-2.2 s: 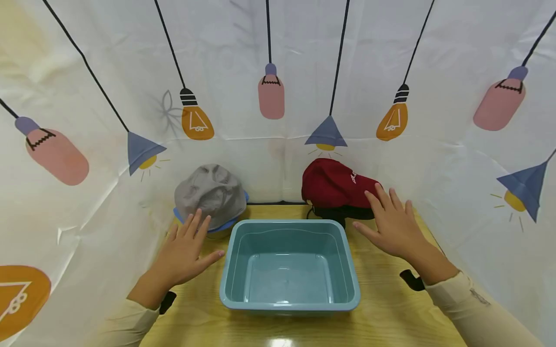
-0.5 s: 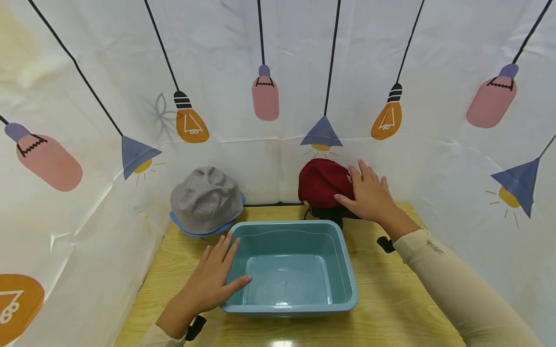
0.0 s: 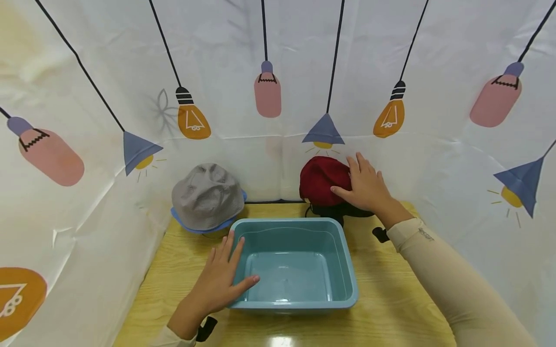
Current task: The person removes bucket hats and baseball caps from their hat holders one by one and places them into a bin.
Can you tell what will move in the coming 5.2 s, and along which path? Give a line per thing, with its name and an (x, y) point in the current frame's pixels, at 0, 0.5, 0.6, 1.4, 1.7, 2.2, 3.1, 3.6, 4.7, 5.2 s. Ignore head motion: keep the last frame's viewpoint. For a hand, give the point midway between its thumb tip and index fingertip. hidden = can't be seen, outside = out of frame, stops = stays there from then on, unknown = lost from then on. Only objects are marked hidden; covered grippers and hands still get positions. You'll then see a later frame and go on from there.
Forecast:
red baseball cap: (325, 180) (325, 180) (325, 180) (323, 180) (323, 180) (321, 178) (325, 172) (324, 169) (313, 178) (305, 187)
right hand: (342, 171) (338, 169) (337, 168) (332, 170) (334, 172) (336, 172) (343, 165) (343, 163) (336, 170) (327, 180)

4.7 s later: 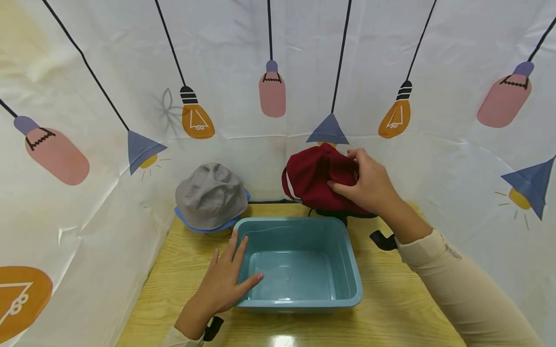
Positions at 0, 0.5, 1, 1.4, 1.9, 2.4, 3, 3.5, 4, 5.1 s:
red baseball cap: (321, 179) (313, 189) (305, 202) (296, 217) (289, 229) (285, 241) (283, 248) (285, 252) (282, 256) (279, 265)
right hand: (341, 171) (332, 181) (324, 196) (315, 212) (307, 223) (300, 231) (298, 240) (295, 240) (285, 240) (272, 251)

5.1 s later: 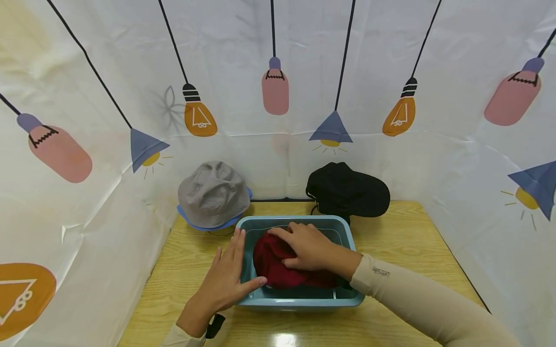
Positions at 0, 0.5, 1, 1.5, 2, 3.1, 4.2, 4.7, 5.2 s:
red baseball cap: (281, 264) (281, 269) (280, 275) (282, 278) (283, 278) (282, 281) (281, 283) (281, 282) (290, 276)
right hand: (274, 250) (270, 256) (268, 268) (270, 278) (274, 279) (274, 290) (273, 292) (270, 289) (267, 277)

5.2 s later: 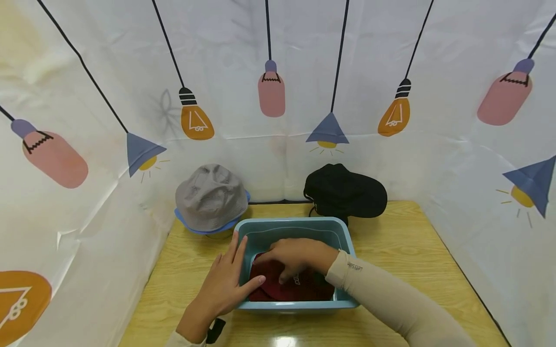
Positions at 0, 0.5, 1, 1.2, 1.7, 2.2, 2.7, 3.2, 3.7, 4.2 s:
right hand: (266, 279) (266, 267) (274, 242) (277, 236) (289, 222) (301, 210) (312, 200) (322, 191) (329, 186) (330, 183)

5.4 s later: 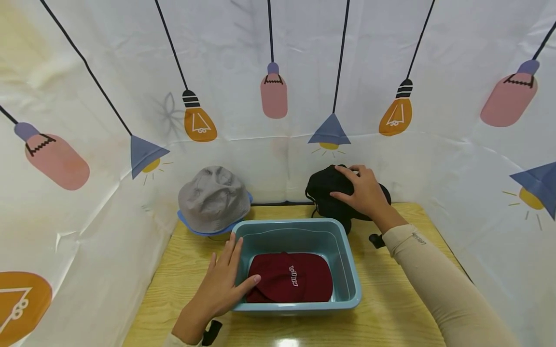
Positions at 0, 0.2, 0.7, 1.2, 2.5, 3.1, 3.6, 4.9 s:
black baseball cap: (332, 189) (331, 188) (330, 188) (329, 187) (328, 177) (331, 174) (309, 180) hidden
right hand: (336, 182) (337, 181) (338, 179) (338, 180) (342, 168) (342, 163) (335, 166) (315, 191)

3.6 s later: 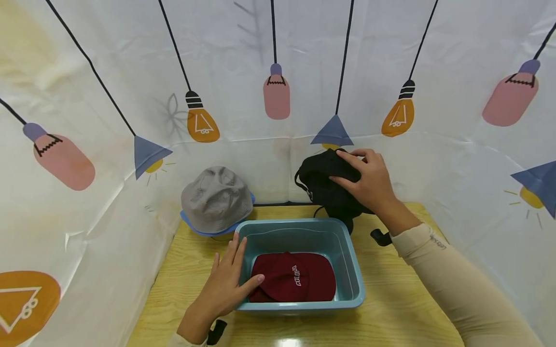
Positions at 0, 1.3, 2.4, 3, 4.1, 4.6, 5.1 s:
black baseball cap: (327, 178) (311, 202) (292, 230) (283, 247) (279, 263) (279, 264) (278, 269)
right hand: (337, 166) (318, 191) (294, 218) (281, 235) (274, 251) (273, 249) (270, 255)

